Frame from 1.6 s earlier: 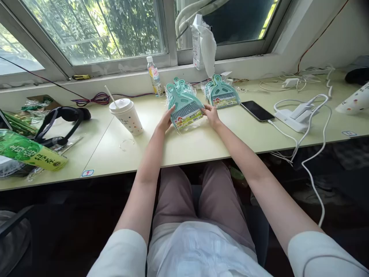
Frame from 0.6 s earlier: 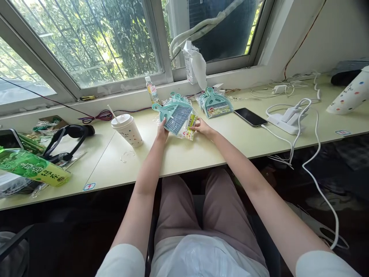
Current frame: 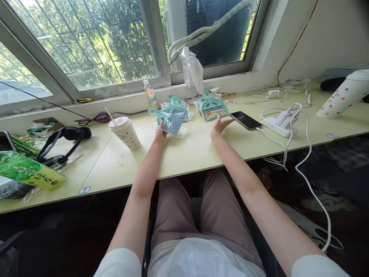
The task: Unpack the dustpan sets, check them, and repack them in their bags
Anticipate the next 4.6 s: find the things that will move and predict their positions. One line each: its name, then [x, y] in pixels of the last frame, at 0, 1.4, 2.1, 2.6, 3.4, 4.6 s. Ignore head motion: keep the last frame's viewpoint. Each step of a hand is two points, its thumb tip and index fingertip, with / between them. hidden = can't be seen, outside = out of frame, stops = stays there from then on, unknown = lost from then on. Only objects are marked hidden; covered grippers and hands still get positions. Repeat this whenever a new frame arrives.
teal dustpan: [171, 120] [184, 120] [195, 116] [197, 118] [185, 119] [187, 137]
small teal brush: [171, 121] [185, 121] [195, 117] [197, 119] [186, 117] [219, 135]
clear plastic bag: [172, 123] [180, 117] [173, 115] [145, 129] stops
left hand: [162, 118]/[164, 118] [171, 120]/[176, 120] [169, 124]/[171, 125] [152, 123]/[157, 125] [179, 117]/[176, 112] [176, 130]/[173, 133]
right hand: [213, 115]/[217, 104] [192, 122]/[194, 120] [202, 121]/[206, 117] [204, 122]/[207, 119] [185, 121]/[184, 114] [208, 129]/[215, 124]

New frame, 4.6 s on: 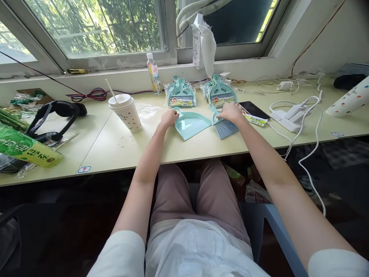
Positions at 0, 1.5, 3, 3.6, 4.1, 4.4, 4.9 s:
teal dustpan: [191, 124] [195, 120] [187, 110] [184, 103] [187, 102] [189, 103] [193, 104]
small teal brush: [224, 125] [196, 120] [187, 110] [184, 103] [188, 102] [189, 103] [193, 104]
yellow label card: [255, 120] [255, 120] hidden [192, 108] [196, 107] stops
left hand: [180, 115]/[177, 118] [190, 110]/[192, 106] [182, 107]/[182, 107] [183, 111]/[181, 104] [187, 112]/[184, 102] [191, 114]/[188, 105] [169, 103]/[169, 104]
right hand: [214, 117]/[222, 112] [194, 111]/[196, 110] unknown

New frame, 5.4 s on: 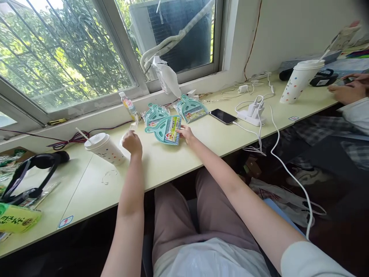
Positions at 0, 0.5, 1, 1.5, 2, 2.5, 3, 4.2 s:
teal dustpan: [166, 129] [178, 122] [168, 130] [165, 131] [170, 121] [170, 122] [169, 122] [167, 132]
small teal brush: [166, 129] [178, 122] [169, 130] [165, 131] [171, 121] [171, 122] [170, 122] [169, 132]
yellow label card: [172, 129] [183, 122] [173, 129] [169, 131] [177, 123] [176, 124] [175, 124] [172, 133]
clear plastic bag: [131, 132] [151, 130] [138, 141] [144, 126] [147, 118] [156, 119] [161, 121] [159, 136]
left hand: [133, 135]/[135, 132] [145, 136]/[148, 136] [146, 139]/[148, 138] [151, 132]/[153, 129] [144, 127]/[143, 125] [162, 127]/[168, 127] [152, 126]/[143, 124] [167, 134]/[170, 130]
right hand: [173, 129]/[177, 127] [185, 124]/[188, 120] [177, 130]/[179, 126] [174, 132]/[176, 127] [179, 126]/[182, 123] [178, 126]/[181, 122] [177, 126]/[181, 122] [172, 133]/[173, 128]

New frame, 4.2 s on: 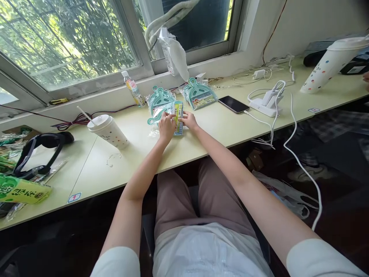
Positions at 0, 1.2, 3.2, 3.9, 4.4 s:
teal dustpan: [171, 118] [172, 117] [182, 104] [178, 107] [179, 107]
small teal brush: [174, 118] [174, 117] [182, 104] [179, 107] [179, 107]
yellow label card: [178, 119] [178, 118] [187, 108] [185, 112] [185, 111]
clear plastic bag: [163, 121] [165, 120] [180, 103] [178, 108] [179, 108]
left hand: [172, 120]/[175, 116] [175, 120]/[175, 121] [174, 102]/[176, 102] [178, 116]/[176, 114] [179, 118]/[177, 113]
right hand: [177, 119]/[178, 113] [179, 119]/[179, 113] [189, 111]/[193, 109] [184, 114]/[190, 110] [183, 115]/[190, 111]

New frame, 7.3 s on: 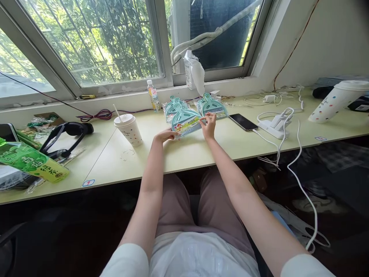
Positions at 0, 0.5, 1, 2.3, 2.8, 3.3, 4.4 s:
teal dustpan: [185, 122] [190, 118] [179, 116] [153, 114] [152, 118] stops
small teal brush: [185, 122] [190, 118] [179, 117] [154, 114] [152, 118] stops
yellow label card: [187, 125] [191, 122] [179, 122] hidden hidden hidden hidden
clear plastic bag: [186, 123] [191, 120] [180, 119] [153, 115] [152, 119] stops
teal dustpan: [176, 108] [176, 108] [176, 108] [178, 114] [189, 124] [184, 117] [195, 119]
small teal brush: [176, 109] [176, 109] [176, 109] [178, 114] [190, 125] [184, 118] [196, 120]
yellow label card: hidden hidden hidden [178, 124] [191, 132] [187, 123] [199, 123]
clear plastic bag: [175, 109] [175, 109] [175, 109] [178, 115] [190, 126] [181, 115] [152, 125]
left hand: [182, 135]/[180, 131] [185, 129]/[184, 121] [170, 122]/[168, 117] [154, 113]/[154, 113] [181, 124]/[183, 125] [176, 123]/[179, 122] [165, 120]/[166, 122]
right hand: [200, 120]/[199, 119] [203, 122]/[203, 118] [189, 124]/[191, 121] [190, 118]/[190, 116] [202, 120]/[201, 119] [191, 121]/[193, 127] [202, 122]/[204, 120]

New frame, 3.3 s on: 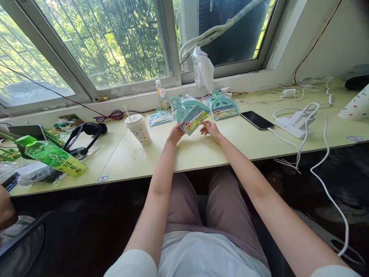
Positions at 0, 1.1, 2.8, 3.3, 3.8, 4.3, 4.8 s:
teal dustpan: [191, 115] [203, 117] [192, 128] [200, 133] [222, 135] [221, 134] [219, 132]
small teal brush: [192, 116] [204, 118] [227, 114] [231, 132] [221, 135] stops
yellow label card: [195, 122] [207, 121] [267, 122] stops
clear plastic bag: [189, 114] [160, 124] [160, 129] stops
left hand: [183, 122]/[186, 120] [173, 119]/[174, 120] [179, 122]/[180, 124] [188, 128]/[185, 130] [200, 131]/[196, 124] [200, 133]/[204, 134] [200, 134]/[204, 134]
right hand: [200, 120]/[202, 126] [211, 121]/[213, 118] [218, 110]/[220, 113] [225, 126]/[228, 123] [211, 131]/[210, 129] [211, 133]/[210, 132] [209, 133]/[208, 132]

